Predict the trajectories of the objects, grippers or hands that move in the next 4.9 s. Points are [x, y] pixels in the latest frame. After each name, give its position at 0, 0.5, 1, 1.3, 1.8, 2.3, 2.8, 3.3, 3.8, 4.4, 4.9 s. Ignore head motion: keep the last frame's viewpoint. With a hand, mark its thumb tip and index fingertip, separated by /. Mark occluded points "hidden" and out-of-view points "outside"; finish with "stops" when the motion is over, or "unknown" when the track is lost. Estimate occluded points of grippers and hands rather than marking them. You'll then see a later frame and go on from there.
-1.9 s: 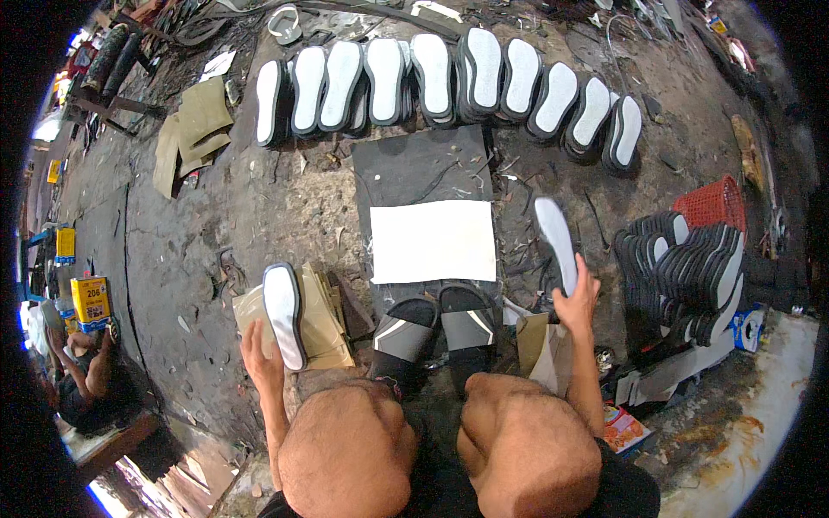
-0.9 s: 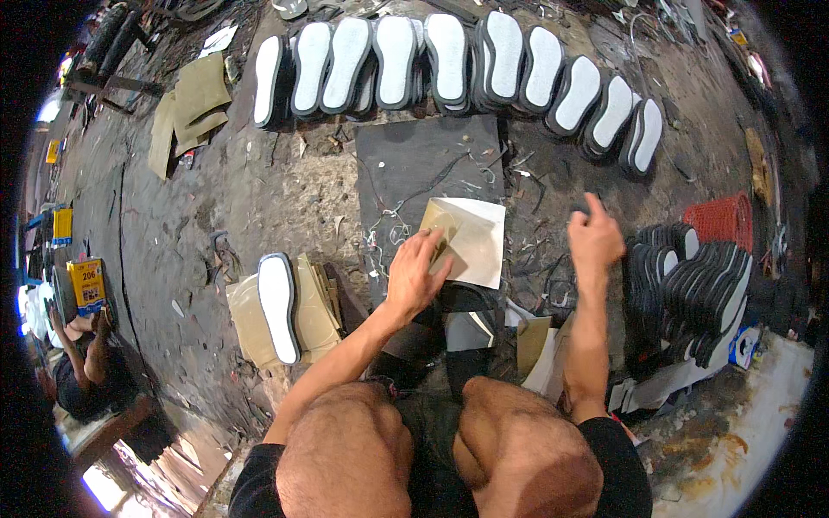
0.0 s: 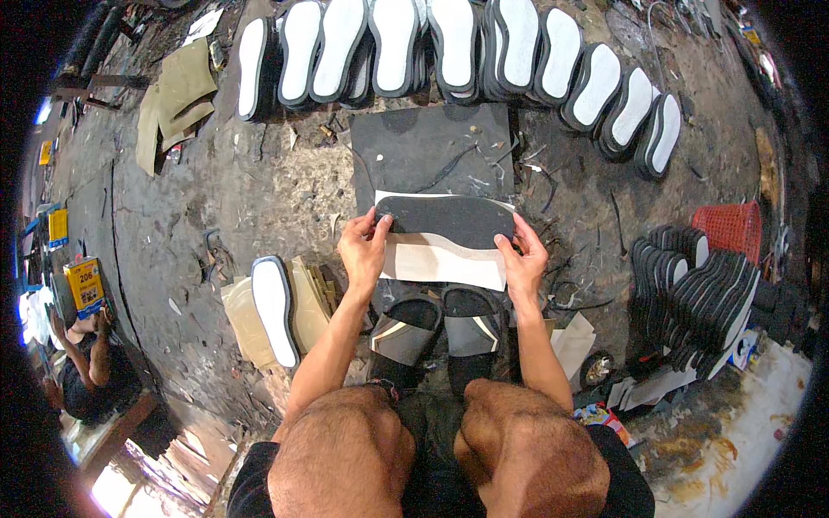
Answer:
tan sheet with white adhesive side: [443, 253] [443, 253] [441, 253] [447, 257] [418, 207] [412, 170] [367, 186] [424, 235] [438, 215] stops
black sole with white pad: [444, 219] [443, 222] [457, 221] [463, 226] hidden hidden hidden [443, 262] [443, 243] stops
black sole with white pad: [275, 311] [275, 311] [275, 311] [275, 311] [275, 311] [275, 311] [275, 311] [299, 295] [532, 172] [432, 195] [433, 194]
left hand: [389, 219]/[372, 210] [386, 218]/[371, 204] [426, 225]/[433, 200] [427, 234]/[431, 210] [379, 292]/[360, 255] [370, 237]/[379, 218] [421, 309]/[410, 272] [312, 347]/[298, 317] [369, 225]/[354, 202] [381, 210]/[366, 191] [381, 206]/[367, 192]
right hand: [499, 238]/[514, 214] [498, 239]/[513, 216] [492, 236]/[506, 218] [516, 231]/[526, 225] [529, 208]/[526, 184] [441, 243]/[443, 208] [399, 300]/[448, 221] [491, 261]/[516, 212] [597, 186]/[617, 161] [491, 187]/[502, 166] [487, 187]/[499, 169]

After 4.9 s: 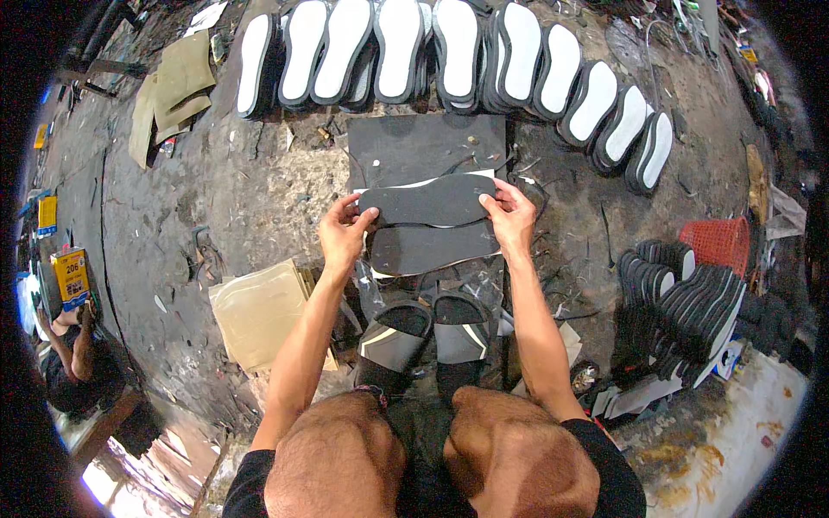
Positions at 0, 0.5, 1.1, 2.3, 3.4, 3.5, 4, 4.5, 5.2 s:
tan sheet with white adhesive side: [431, 227] [416, 226] [403, 258] [438, 318] [430, 386] [438, 366] [443, 348] [450, 334] [462, 384]
black sole with white pad: [434, 249] [418, 250] hidden hidden hidden hidden hidden hidden [476, 304]
black sole with white pad: [427, 202] [412, 203] hidden [441, 251] [435, 318] [445, 303] [450, 300] [475, 270] [423, 357]
left hand: [375, 211]/[361, 196] [367, 217]/[355, 198] [290, 125]/[341, 133] [420, 309]/[403, 236] [387, 315]/[434, 295] [433, 394]/[451, 298] [411, 334]/[411, 268] [422, 321]/[420, 278] [405, 385]/[412, 378]
right hand: [481, 197]/[493, 180] [478, 199]/[499, 182] [423, 384]/[409, 370] [465, 308]/[482, 299] [473, 368]/[487, 372] [483, 343]/[501, 345] [492, 340]/[501, 347] [474, 314]/[503, 307] [492, 364]/[484, 347]

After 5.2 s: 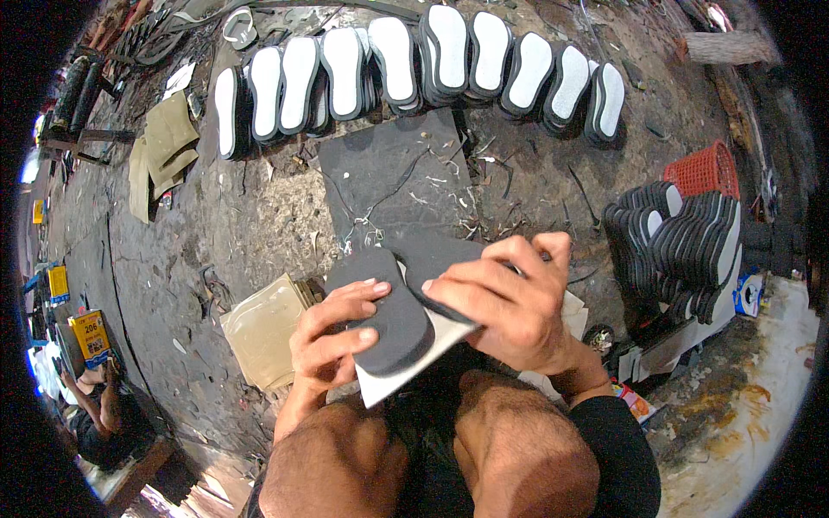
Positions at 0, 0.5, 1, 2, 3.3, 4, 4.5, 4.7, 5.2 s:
tan sheet with white adhesive side: [434, 339] [405, 338] [429, 314] [422, 270] [176, 114] stops
black sole with white pad: [434, 263] [457, 318] hidden hidden hidden hidden hidden hidden hidden
black sole with white pad: [381, 308] [396, 322] hidden hidden hidden hidden hidden hidden hidden
tan sheet with white adhesive side: [268, 332] [268, 332] [268, 332] [268, 332] [285, 325] [274, 329] [280, 333] [284, 341] [287, 322]
left hand: [376, 344]/[375, 331] [381, 355]/[385, 311] [398, 238]/[405, 249] [384, 294]/[390, 275] [258, 373]/[261, 380] [272, 351]/[272, 352] [271, 360]/[264, 363] [279, 362]/[270, 358] [281, 386]/[264, 379]
right hand: [454, 311]/[435, 289] [441, 328]/[433, 298] [420, 277]/[431, 271] [437, 201]/[427, 198] [328, 359]/[307, 345] [318, 350]/[318, 339] [274, 355]/[269, 348] [227, 348]/[231, 335] [232, 346]/[244, 343]

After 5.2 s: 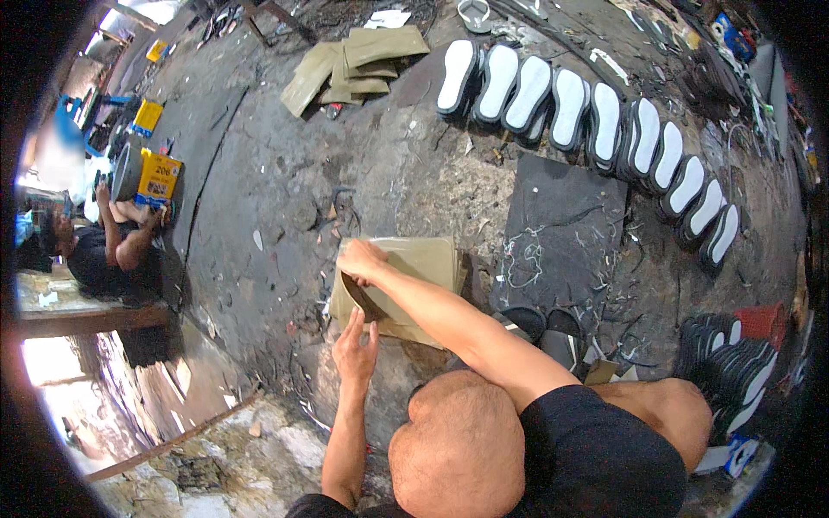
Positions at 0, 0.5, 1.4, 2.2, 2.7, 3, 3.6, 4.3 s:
tan sheet with white adhesive side: [404, 275] [415, 268] [408, 263] [611, 269] [583, 259] stops
black sole with white pad: [605, 123] [605, 123] [605, 123] [605, 123] [605, 123] [677, 133] stops
left hand: [373, 325]/[360, 310] [354, 252]/[353, 259] [362, 266]/[346, 253] [548, 257]/[552, 239] [559, 195]/[556, 177] [640, 172]/[645, 153] [638, 165]/[634, 150] [642, 159]/[643, 151]
right hand: [340, 262]/[349, 267] [361, 257]/[368, 256] [380, 277]/[385, 287] [684, 261]/[676, 225] [641, 184]/[644, 155] [646, 172]/[643, 141] stops

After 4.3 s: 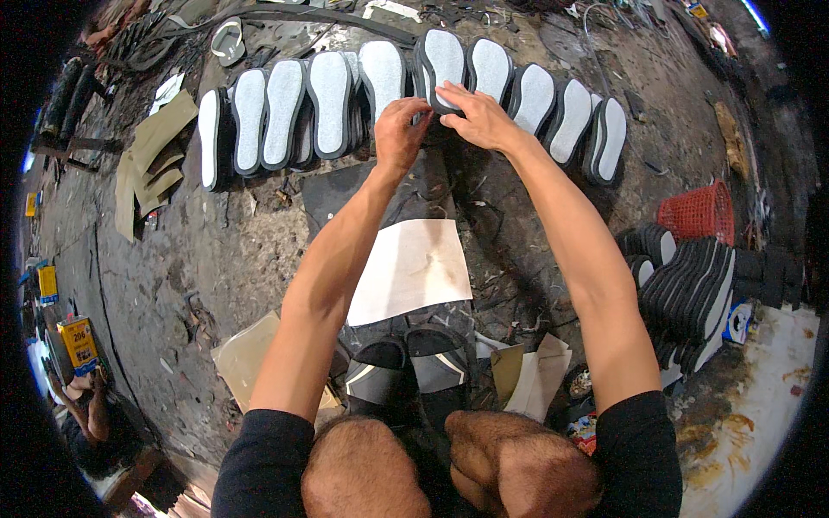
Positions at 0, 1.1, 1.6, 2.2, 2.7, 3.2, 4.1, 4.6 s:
tan sheet with white adhesive side: [409, 271] [409, 271] [403, 267] [424, 272] [410, 288] [410, 288] [433, 282] [330, 223]
black sole with white pad: [444, 69] [490, 62] [532, 240] [548, 237] [414, 260] [411, 259] [414, 281] [390, 279]
left hand: [431, 112]/[427, 103] [385, 178]/[386, 159] [361, 291]/[339, 275] [382, 278]/[370, 278] [354, 269]/[343, 264] [352, 268]/[341, 261] [386, 332]/[397, 298] [342, 310]/[324, 270]
right hand: [445, 119]/[437, 88] [458, 130]/[487, 102] [590, 254]/[619, 234] [603, 261]/[621, 245] [467, 259]/[477, 236] [459, 259]/[473, 235] [400, 295]/[418, 286] [381, 291]/[384, 241]

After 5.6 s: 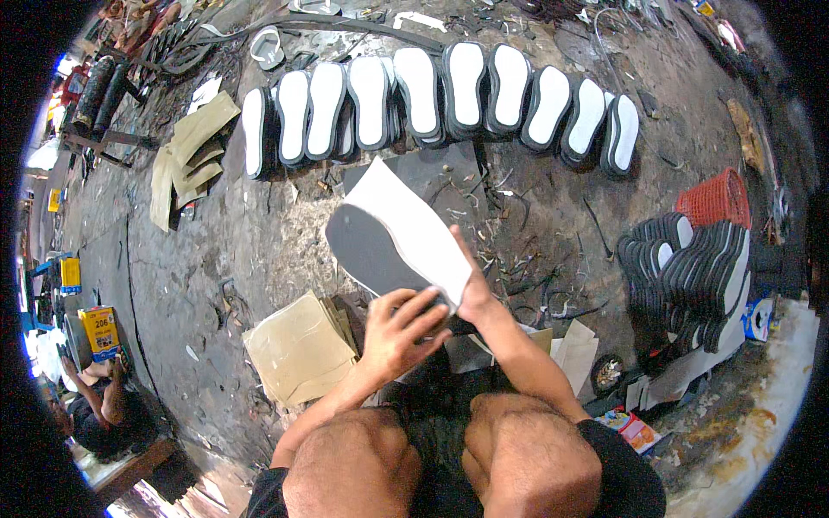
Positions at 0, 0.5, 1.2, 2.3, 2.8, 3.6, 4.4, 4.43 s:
tan sheet with white adhesive side: [408, 236] [429, 250] [429, 250] [429, 250] [418, 239] [438, 263] stops
black sole with white pad: [380, 259] [422, 278] [422, 278] [422, 278] [401, 257] [438, 283] stops
black sole with white pad: [466, 84] [467, 79] hidden [349, 240] [544, 224] [435, 236] stops
left hand: [439, 332]/[441, 304] [463, 169]/[468, 154] [479, 156]/[472, 122] [401, 244]/[387, 226] [456, 290]/[481, 231] [385, 239]/[376, 228] stops
right hand: [455, 230]/[420, 230] [473, 135]/[451, 99] outside [443, 245]/[448, 201] [586, 192]/[614, 158] [491, 232]/[498, 210] [487, 240]/[496, 223] [486, 240]/[495, 223]

